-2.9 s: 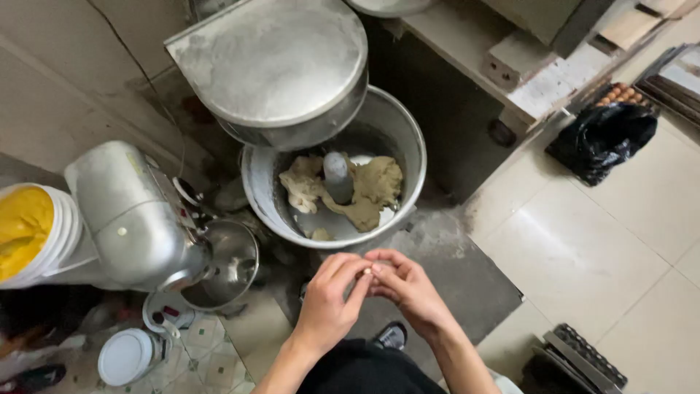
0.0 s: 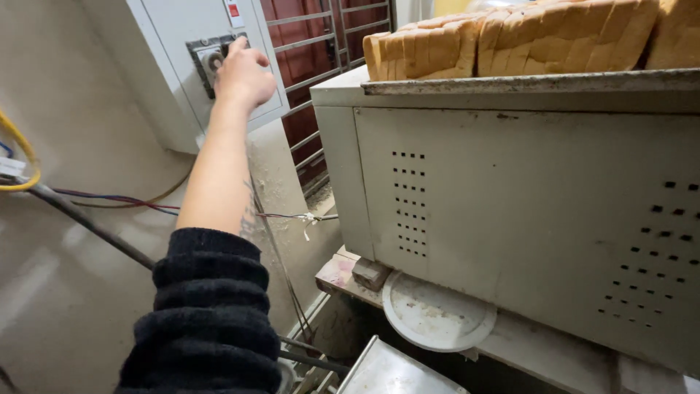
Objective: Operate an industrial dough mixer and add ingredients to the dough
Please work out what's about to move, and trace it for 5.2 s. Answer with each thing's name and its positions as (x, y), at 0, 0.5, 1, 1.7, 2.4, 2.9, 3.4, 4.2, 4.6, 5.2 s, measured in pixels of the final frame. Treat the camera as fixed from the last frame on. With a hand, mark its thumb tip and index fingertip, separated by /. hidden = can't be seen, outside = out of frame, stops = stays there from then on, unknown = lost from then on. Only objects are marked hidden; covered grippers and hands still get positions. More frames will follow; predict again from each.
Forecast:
left hand: (254, 81)/(268, 63) (290, 128)/(290, 128) unknown

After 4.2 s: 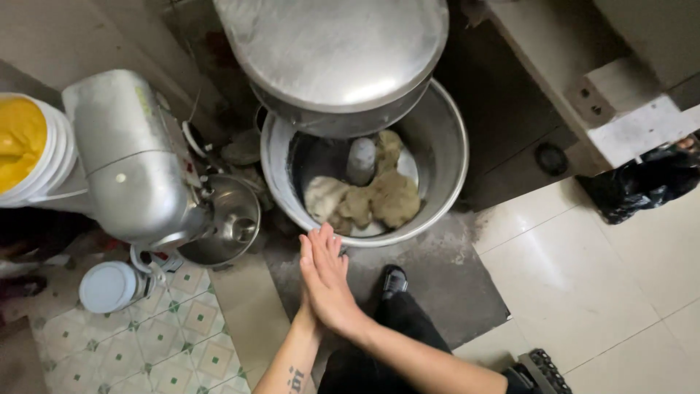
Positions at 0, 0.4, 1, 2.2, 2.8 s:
left hand: (308, 251)/(322, 230) (303, 269)/(317, 257) (286, 278)/(302, 273) (311, 300)/(323, 298) (331, 246)/(338, 242)
right hand: (320, 271)/(321, 251) (343, 242)/(338, 240) (359, 204)/(359, 208) (403, 205)/(399, 193) (369, 218)/(379, 202)

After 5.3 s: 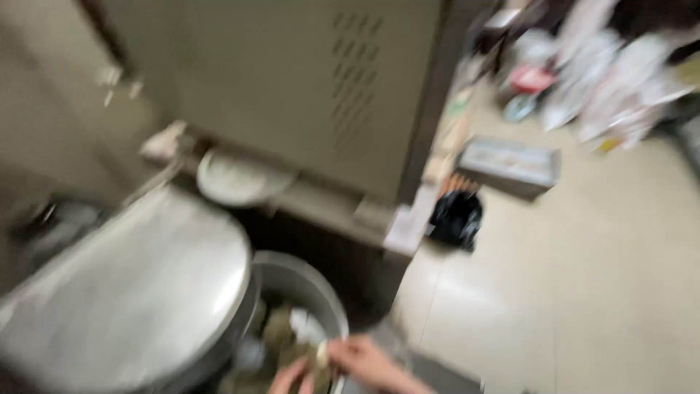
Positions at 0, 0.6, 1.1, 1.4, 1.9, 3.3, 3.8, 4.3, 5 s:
small pinch of pale dough: (322, 355) (298, 375) (300, 382) (305, 382) outside outside outside outside outside
left hand: (310, 368)/(308, 354) (291, 383)/(295, 378) (293, 382)/(298, 375) (302, 385)/(304, 376) outside outside/(305, 388) outside outside outside/(297, 393)
right hand: (333, 339)/(331, 351) (297, 382)/(306, 393) (306, 381)/(298, 388) (306, 389)/(306, 388) outside outside outside outside/(310, 392) (309, 393)/(309, 385)

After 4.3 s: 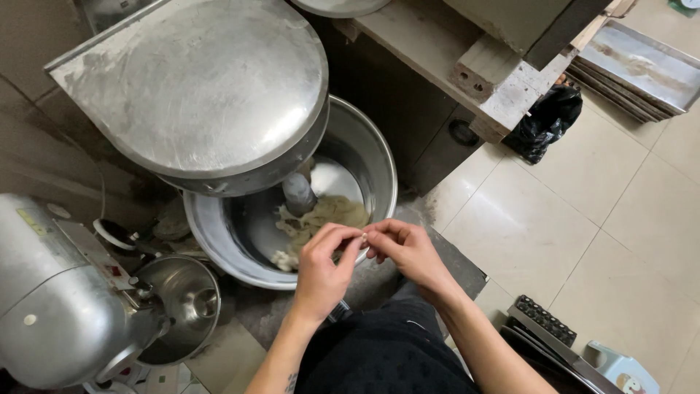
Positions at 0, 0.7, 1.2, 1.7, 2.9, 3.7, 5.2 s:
small pinch of pale dough: (364, 238) (364, 233) (368, 233) (364, 229) (404, 232) (465, 216) (517, 225)
left hand: (361, 238)/(364, 232) (357, 230)/(359, 227) (364, 234)/(364, 235) (361, 230)/(362, 228) (403, 232)/(402, 229) (470, 215)/(465, 213) (524, 212)/(519, 212)
right hand: (369, 235)/(363, 232) (366, 231)/(364, 226) (371, 227)/(366, 227) (366, 226)/(363, 226) (405, 230)/(398, 225) (465, 216)/(456, 214) (507, 214)/(497, 213)

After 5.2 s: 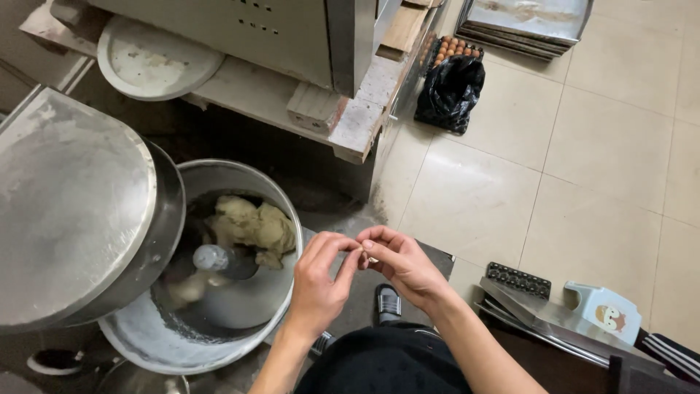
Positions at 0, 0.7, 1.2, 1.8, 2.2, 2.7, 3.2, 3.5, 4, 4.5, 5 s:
small pinch of pale dough: (369, 256) (364, 257) (356, 268) (355, 276) (353, 274) (353, 275) (349, 270) stops
left hand: (359, 249)/(357, 249) (355, 253)/(352, 249) (345, 261)/(344, 260) (343, 271)/(342, 272) (342, 268)/(341, 269) (338, 264)/(341, 265) (334, 261)/(338, 261) stops
right hand: (364, 245)/(359, 243) (359, 246)/(354, 240) (354, 257)/(352, 258) (352, 261)/(348, 263) (351, 259)/(347, 260) (349, 258)/(345, 260) (347, 257)/(344, 256) (347, 255)/(342, 255) stops

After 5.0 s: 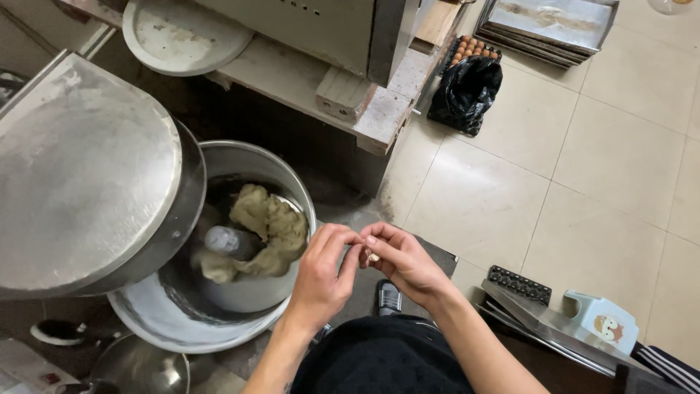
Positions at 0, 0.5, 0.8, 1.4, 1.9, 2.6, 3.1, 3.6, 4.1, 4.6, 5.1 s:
small pinch of pale dough: (372, 256) (371, 255) (369, 250) (372, 255) (354, 262) (312, 265) (295, 273) (278, 282) (271, 271) (263, 259) (255, 247)
left hand: (355, 245)/(360, 245) (353, 244)/(359, 243) (357, 242)/(356, 245) (359, 246)/(361, 240) (348, 261)/(350, 244) (185, 323)/(188, 353) (214, 323)/(210, 305) (256, 305)/(255, 291) (225, 304)/(224, 298) (256, 262)/(262, 256) (245, 254)/(249, 246)
right hand: (367, 239)/(361, 240) (366, 241)/(361, 236) (367, 239)/(360, 233) (366, 241)/(361, 235) (352, 251)/(343, 241) (312, 257)/(305, 254) (293, 261)/(286, 278) (277, 284)/(266, 264) (251, 273)/(231, 265) (273, 253)/(270, 256) (269, 243)/(261, 242)

